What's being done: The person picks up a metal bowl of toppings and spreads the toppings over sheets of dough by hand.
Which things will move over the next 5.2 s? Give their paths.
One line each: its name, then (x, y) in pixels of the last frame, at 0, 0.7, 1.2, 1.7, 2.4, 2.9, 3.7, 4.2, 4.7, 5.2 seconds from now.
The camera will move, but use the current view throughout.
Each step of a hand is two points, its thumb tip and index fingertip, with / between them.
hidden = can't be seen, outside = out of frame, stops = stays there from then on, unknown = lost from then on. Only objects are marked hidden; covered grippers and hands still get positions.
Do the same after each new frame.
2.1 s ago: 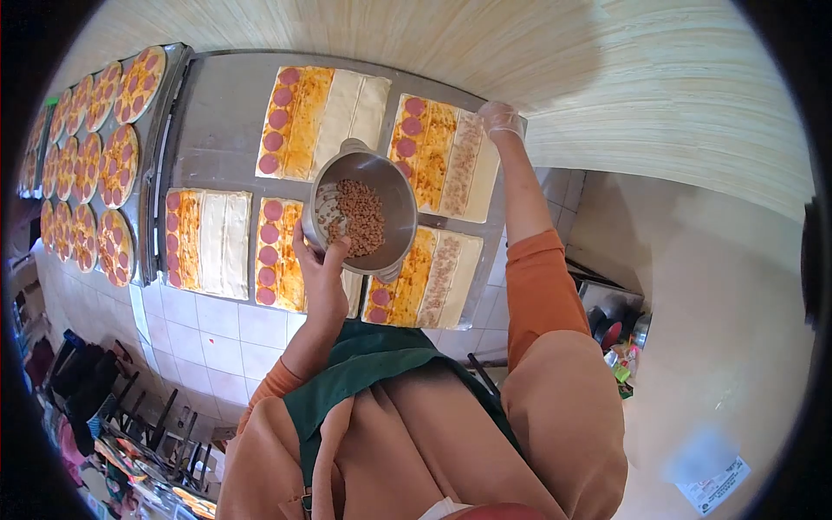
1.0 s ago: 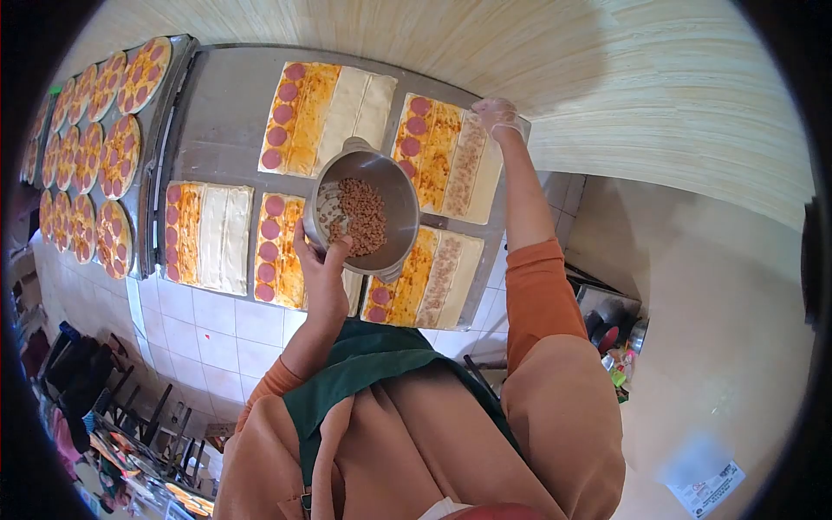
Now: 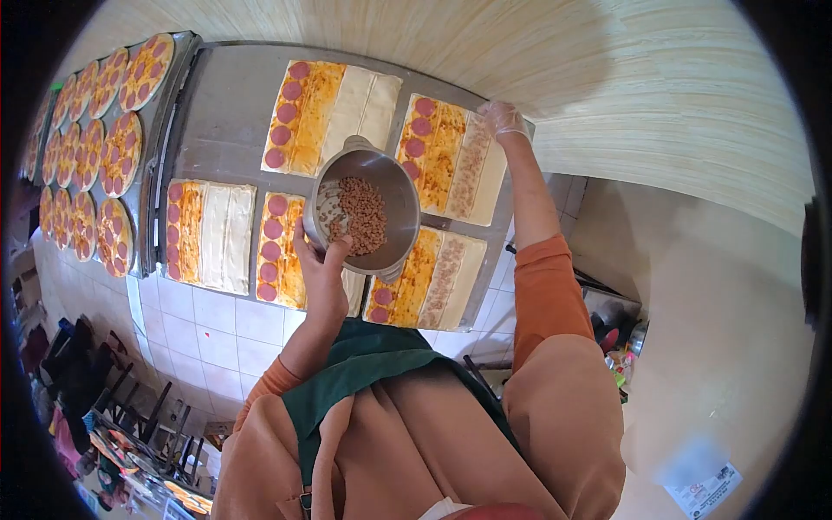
metal bowl of toppings: (364, 209) (363, 209) (367, 212) (367, 225) (393, 284) (285, 309) (216, 292) (210, 300) (213, 309) (207, 307)
left hand: (343, 239)/(308, 218) (344, 240)/(308, 220) (347, 244)/(311, 222) (348, 257)/(310, 231) (379, 310)/(337, 270) (271, 335)/(247, 293) (197, 314)/(185, 285) (190, 322)/(181, 289) stops
right hand: (483, 115)/(482, 111) (485, 113)/(483, 114) (480, 126)/(479, 123) (476, 164)/(476, 164) (364, 305)/(372, 287) (276, 318)/(280, 309) (345, 217)/(355, 216) (334, 254)/(343, 255) (330, 290)/(337, 288) (329, 296)/(333, 295)

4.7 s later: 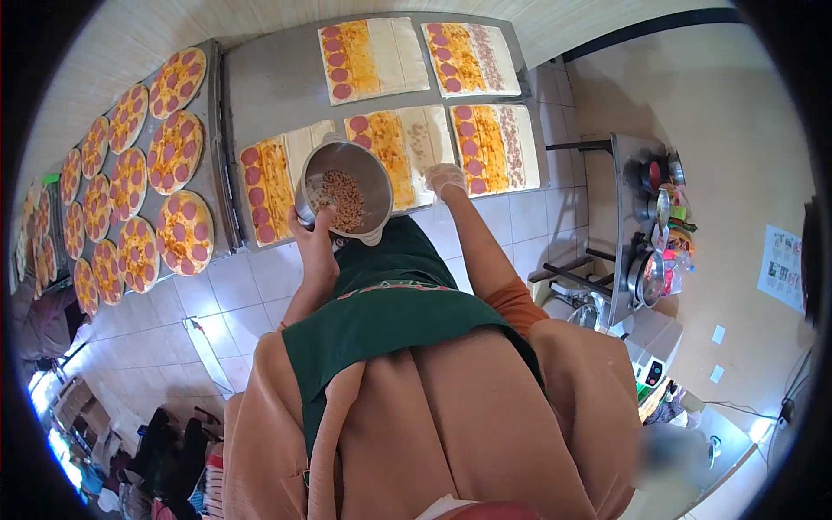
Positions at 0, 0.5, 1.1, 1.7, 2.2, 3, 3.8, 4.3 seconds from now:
metal bowl of toppings: (346, 188) (338, 190) (336, 188) (332, 183) (326, 179) (332, 187) (335, 200) (335, 206)
left hand: (330, 209)/(302, 204) (323, 212)/(296, 207) (319, 210)/(292, 206) (315, 205)/(288, 202) (309, 203)/(283, 204) (315, 211)/(293, 208) (321, 224)/(293, 220) (320, 230)/(292, 223)
right hand: (429, 180)/(433, 178) (425, 197)/(428, 197) (434, 172)/(437, 173) (426, 123)/(427, 128) (409, 106)/(413, 108) (415, 119)/(418, 120) (421, 161)/(424, 163) (422, 180)/(425, 184)

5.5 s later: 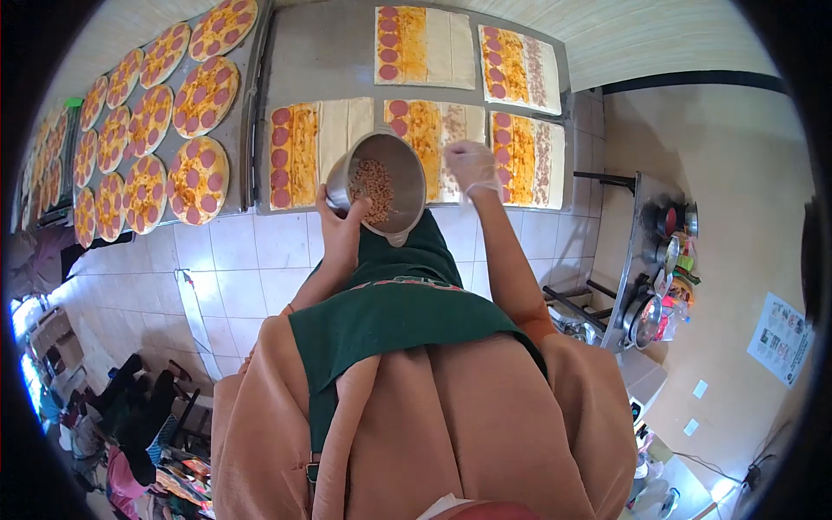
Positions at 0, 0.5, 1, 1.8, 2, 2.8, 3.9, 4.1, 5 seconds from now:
metal bowl of toppings: (380, 185) (412, 184) (396, 182) (384, 175) (385, 174) (381, 176) (372, 172) (373, 170) (373, 164)
left hand: (364, 201)/(331, 187) (401, 204)/(362, 179) (384, 197)/(346, 180) (370, 192)/(335, 181) (371, 191)/(335, 183) (370, 193)/(333, 186) (362, 188)/(326, 183) (362, 187)/(326, 181) (360, 183)/(322, 174)
right hand: (446, 152)/(447, 149) (395, 202)/(399, 195) (458, 169)/(458, 168) (465, 117)/(466, 118) (465, 109)/(468, 112) (456, 108)/(451, 106) (457, 100)/(448, 98) (455, 102)/(449, 102) (459, 99)/(458, 100)

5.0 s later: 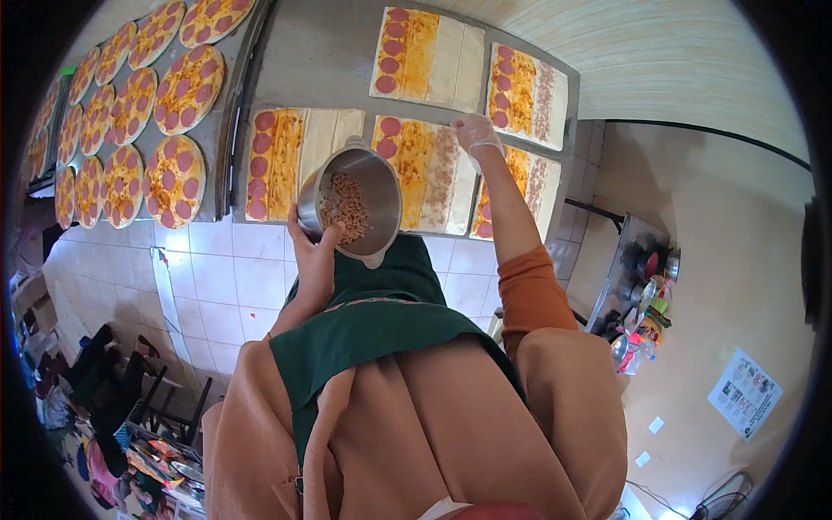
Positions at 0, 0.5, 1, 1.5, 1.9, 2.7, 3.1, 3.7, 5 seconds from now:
metal bowl of toppings: (352, 201) (358, 204) (363, 206) (356, 212) (355, 210) (354, 205) (355, 207) (353, 214) (380, 215)
right hand: (457, 126)/(456, 125) (456, 129)/(460, 131) (467, 135)/(464, 133) (461, 124)/(461, 125) (464, 124)/(462, 123) (468, 129)/(465, 129) (447, 156)/(444, 154) (437, 154)/(432, 150) (426, 201)/(422, 196)

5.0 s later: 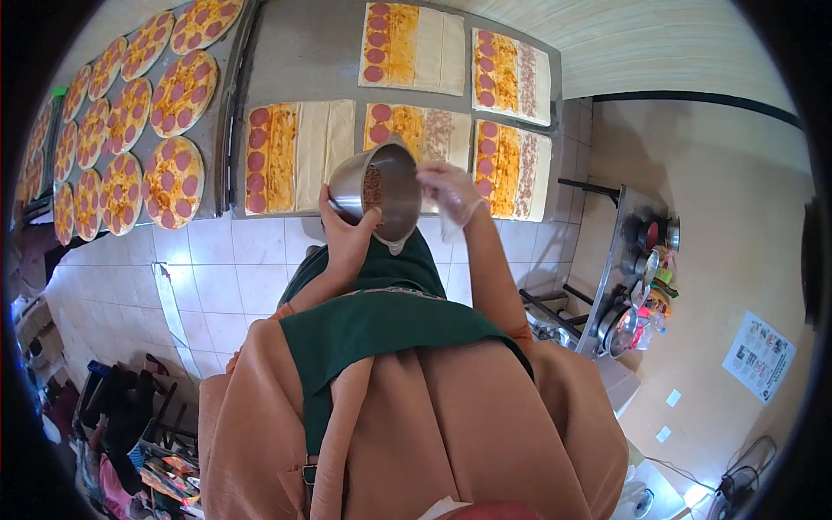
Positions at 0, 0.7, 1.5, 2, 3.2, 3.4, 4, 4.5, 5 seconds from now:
metal bowl of toppings: (378, 191) (360, 183) (347, 190) (342, 192) (342, 199) (342, 200) (346, 200) (347, 202) (339, 202)
left hand: (373, 211)/(328, 188) (346, 203)/(307, 187) (333, 214)/(297, 197) (328, 215)/(293, 198) (326, 224)/(291, 205) (327, 224)/(291, 205) (329, 224)/(296, 204) (330, 228)/(296, 206) (322, 227)/(291, 207)
right hand: (422, 174)/(418, 171) (452, 134)/(454, 134) (453, 130)/(456, 131) (436, 148)/(438, 150) (435, 179)/(436, 183) (434, 168)/(437, 173) (442, 193)/(447, 193) (445, 186)/(446, 192) (432, 214)/(439, 216)

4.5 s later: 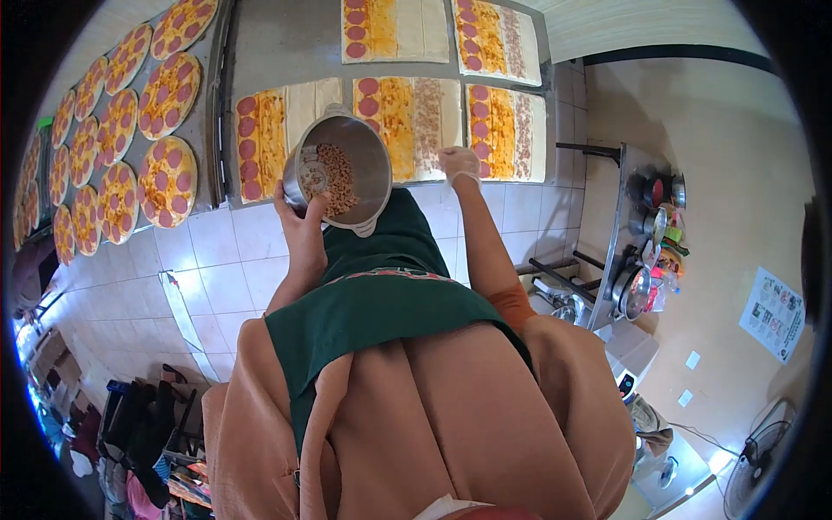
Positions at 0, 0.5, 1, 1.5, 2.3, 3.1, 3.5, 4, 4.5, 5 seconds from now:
metal bowl of toppings: (339, 170) (331, 171) (328, 167) (325, 167) (327, 164) (372, 146) (395, 99) (365, 66) (354, 64) (347, 65)
left hand: (323, 196)/(289, 181) (315, 196)/(284, 184) (312, 193)/(280, 181) (309, 192)/(277, 180) (310, 189)/(278, 179) (360, 168)/(319, 149) (390, 113)/(344, 107) (357, 77)/(316, 87) (340, 82)/(303, 87) (332, 81)/(298, 88)
right hand: (441, 152)/(443, 158) (431, 182)/(438, 184) (422, 179)/(425, 177) (428, 164)/(431, 167) (448, 155)/(449, 158) (361, 172)/(357, 157) (382, 133)/(383, 130) (408, 45)/(410, 45) (411, 16)/(416, 22) outside

